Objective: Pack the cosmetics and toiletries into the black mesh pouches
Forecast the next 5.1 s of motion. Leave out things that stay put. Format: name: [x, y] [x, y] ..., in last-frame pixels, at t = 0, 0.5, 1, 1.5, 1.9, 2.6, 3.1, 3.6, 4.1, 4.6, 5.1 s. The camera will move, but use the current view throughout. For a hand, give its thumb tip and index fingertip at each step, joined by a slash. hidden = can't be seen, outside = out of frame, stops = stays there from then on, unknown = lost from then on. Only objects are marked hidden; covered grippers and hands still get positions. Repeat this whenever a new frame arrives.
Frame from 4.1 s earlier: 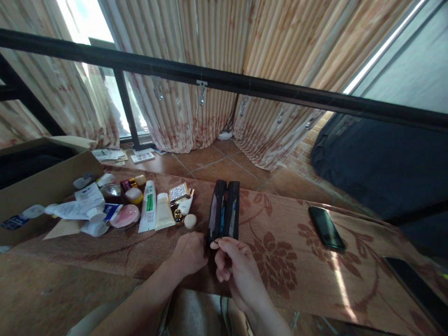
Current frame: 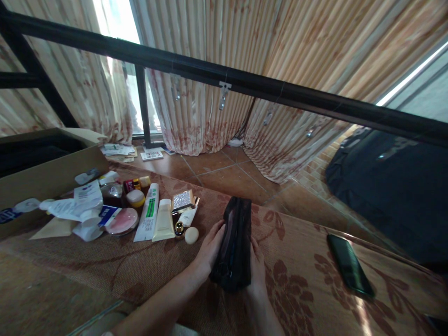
left hand: [225, 226]/[228, 222] [226, 227]/[228, 223] [217, 218]/[222, 223] [232, 234]/[219, 250] [232, 234]/[220, 252] [231, 234]/[220, 251] [231, 232]/[221, 251] [234, 236]/[221, 252] stops
right hand: [246, 235]/[240, 232] [249, 235]/[243, 234] [270, 240]/[256, 243] [254, 242]/[256, 262] [252, 240]/[254, 261] [249, 241]/[246, 253] [248, 241]/[247, 256] [246, 241]/[250, 259] stops

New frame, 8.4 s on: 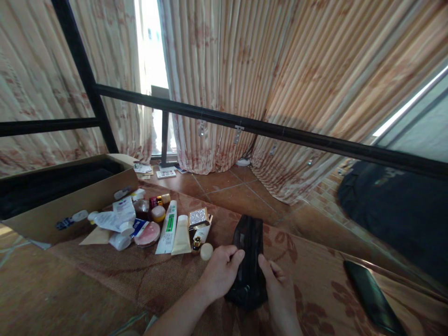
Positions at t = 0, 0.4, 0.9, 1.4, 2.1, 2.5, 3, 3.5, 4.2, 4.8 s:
black mesh pouch with items inside: [249, 262] [248, 263] [249, 260] [249, 260] [252, 258] [253, 257] [279, 262] [350, 276] [363, 284] [364, 278]
left hand: [245, 251]/[237, 269] [245, 251]/[236, 268] [245, 251]/[236, 267] [246, 251]/[236, 268] [247, 253]/[237, 268] [247, 251]/[237, 265] [267, 253]/[258, 267] [339, 268]/[325, 280] [332, 301]/[326, 283] [369, 328]/[342, 279]
right hand: [259, 256]/[261, 274] [258, 256]/[259, 273] [259, 256]/[258, 271] [261, 256]/[261, 273] [265, 254]/[264, 272] [271, 253]/[271, 273] [305, 256]/[306, 278] [396, 284]/[388, 304] [425, 324]/[408, 317] unknown

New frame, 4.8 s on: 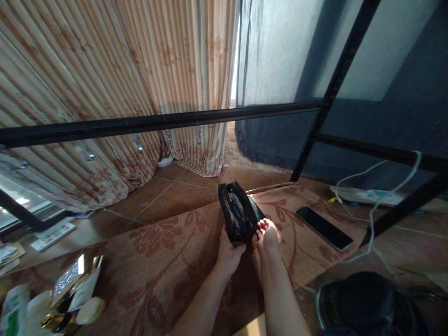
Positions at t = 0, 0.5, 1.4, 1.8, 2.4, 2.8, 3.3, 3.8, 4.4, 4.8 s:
black mesh pouch with items inside: [238, 213] [135, 262] stops
small yellow jar with cream lid: [91, 311] [91, 311] [91, 311] [91, 315] [90, 321] [105, 312] [94, 318] [97, 319] [106, 314] [91, 303]
left hand: [246, 245]/[230, 223] [238, 263]/[227, 238] [127, 294]/[136, 283] [49, 308]/[66, 297] outside outside outside outside/[61, 319] outside/[62, 318] outside/[51, 304]

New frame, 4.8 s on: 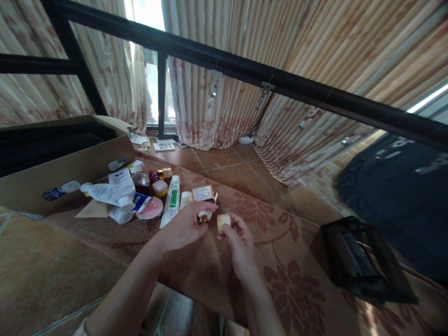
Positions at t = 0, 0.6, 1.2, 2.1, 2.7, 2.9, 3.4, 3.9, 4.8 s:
small yellow jar with cream lid: [224, 223] [225, 221] [229, 226] stops
left hand: [206, 224]/[220, 209] [221, 228]/[229, 215] [227, 234]/[234, 217] [228, 238]/[242, 221] [222, 234]/[240, 215] [220, 235]/[240, 216] [217, 235]/[240, 213] [229, 236]/[240, 213] [231, 231]/[234, 209]
right hand: [226, 225]/[226, 216] [233, 225]/[232, 215] [240, 223]/[227, 225] [241, 222]/[227, 225] [224, 233]/[231, 219] stops

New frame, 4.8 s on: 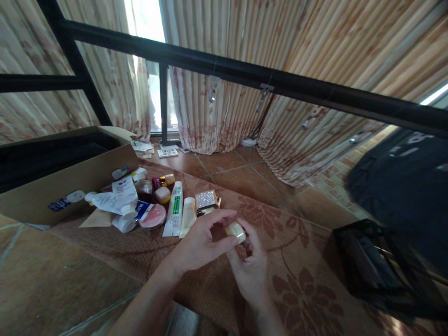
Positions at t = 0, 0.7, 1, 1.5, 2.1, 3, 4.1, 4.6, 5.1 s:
small yellow jar with cream lid: [236, 232] [236, 235] [236, 234] [234, 232] [235, 231] [236, 232] [215, 238] [214, 240] [213, 242]
empty black mesh pouch: [57, 159] [57, 159] [57, 159] [57, 159] [57, 159] [57, 159] [57, 159] [53, 156] outside
left hand: [236, 239]/[238, 215] [235, 233]/[236, 217] [236, 234]/[239, 223] [233, 229]/[237, 221] [231, 232]/[239, 220] [235, 241]/[244, 220] [156, 201]/[161, 191] [11, 167]/[5, 169] unknown
right hand: [228, 243]/[237, 221] [228, 242]/[240, 227] [228, 242]/[237, 225] [228, 242]/[236, 224] [232, 239]/[237, 222] [241, 236]/[238, 223] [213, 239]/[218, 228] unknown

